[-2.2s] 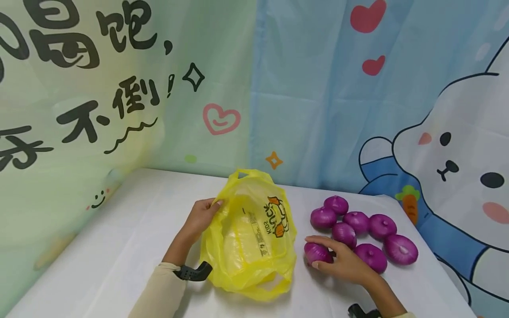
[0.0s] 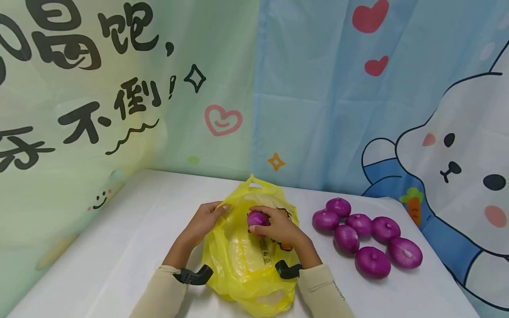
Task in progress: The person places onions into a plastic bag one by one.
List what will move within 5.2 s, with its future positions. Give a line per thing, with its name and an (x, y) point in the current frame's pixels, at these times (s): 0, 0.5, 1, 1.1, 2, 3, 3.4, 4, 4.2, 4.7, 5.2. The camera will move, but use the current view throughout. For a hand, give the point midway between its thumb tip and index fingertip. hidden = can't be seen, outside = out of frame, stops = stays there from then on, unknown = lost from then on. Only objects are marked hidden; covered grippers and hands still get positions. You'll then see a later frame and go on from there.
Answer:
purple onion: (258, 222) (259, 227) (261, 232) stops
purple onion: (325, 221) (325, 221) (325, 221) (325, 221) (325, 221) (323, 219) (323, 218) (316, 205) (315, 200) (301, 196) (280, 197)
right hand: (257, 216) (258, 220) (261, 216) (263, 214) (311, 196) (323, 213) (325, 216) (318, 202) (317, 197) (309, 191) (292, 194)

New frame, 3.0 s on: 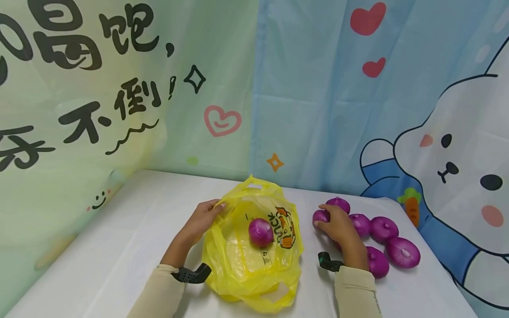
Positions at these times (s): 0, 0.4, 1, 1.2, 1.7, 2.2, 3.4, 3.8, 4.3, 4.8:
purple onion: (322, 219) (322, 218) (315, 205) (314, 200) (300, 196) (279, 197) (245, 218) (243, 224) (245, 225) (244, 246)
right hand: (322, 213) (324, 216) (317, 202) (316, 197) (308, 191) (291, 194) (254, 214) (249, 220) (249, 222) (253, 221)

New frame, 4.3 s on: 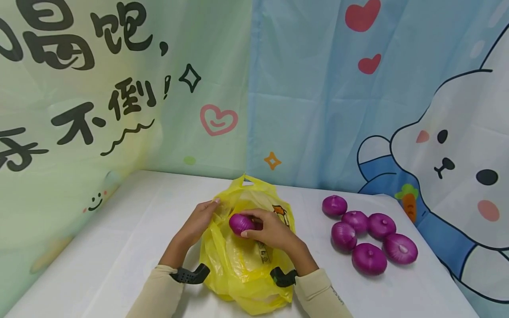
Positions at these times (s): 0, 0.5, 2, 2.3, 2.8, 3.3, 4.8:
purple onion: (242, 224) (241, 246) stops
right hand: (247, 222) (251, 220) (284, 197) (299, 193) (327, 191) (336, 196) (338, 225)

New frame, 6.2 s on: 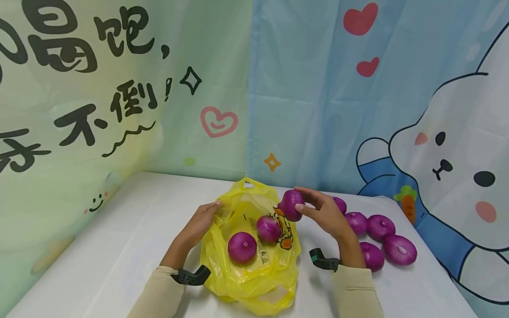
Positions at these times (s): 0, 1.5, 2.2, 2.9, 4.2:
purple onion: (292, 205) (251, 220) (239, 223) stops
right hand: (300, 196) (256, 212) (261, 210) (295, 223) (392, 252)

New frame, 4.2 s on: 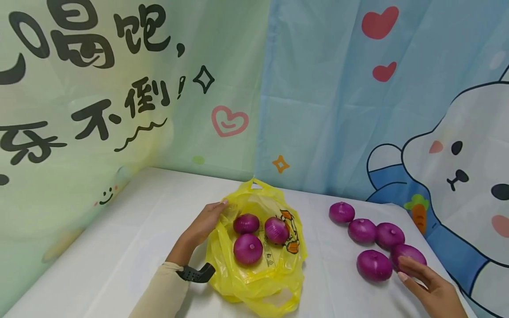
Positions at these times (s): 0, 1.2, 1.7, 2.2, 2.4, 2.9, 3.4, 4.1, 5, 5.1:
purple onion: (374, 266) (346, 259) (334, 253) (305, 237) (290, 233) (277, 221) (267, 217) (265, 221) (264, 226) (264, 226)
right hand: (399, 261) (346, 253) (335, 246) (310, 230) (297, 226) (284, 214) (272, 211) (269, 214) (284, 222) (291, 222)

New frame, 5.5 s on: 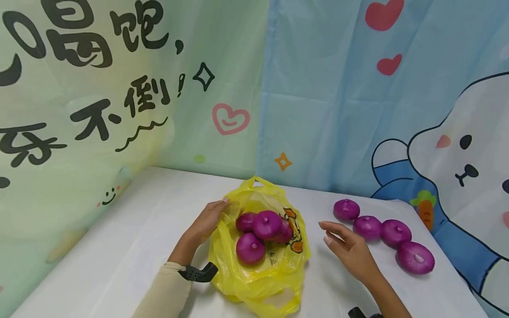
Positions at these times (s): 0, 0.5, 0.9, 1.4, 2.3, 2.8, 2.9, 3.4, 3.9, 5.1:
purple onion: (415, 257) (415, 257) (415, 257) (415, 257) (401, 257) (389, 245) (384, 240) (350, 226) (296, 212) (250, 223)
right hand: (326, 228) (392, 225) (426, 238) (427, 247) (406, 248) (392, 236) (388, 233) (358, 219) (307, 205) (258, 216)

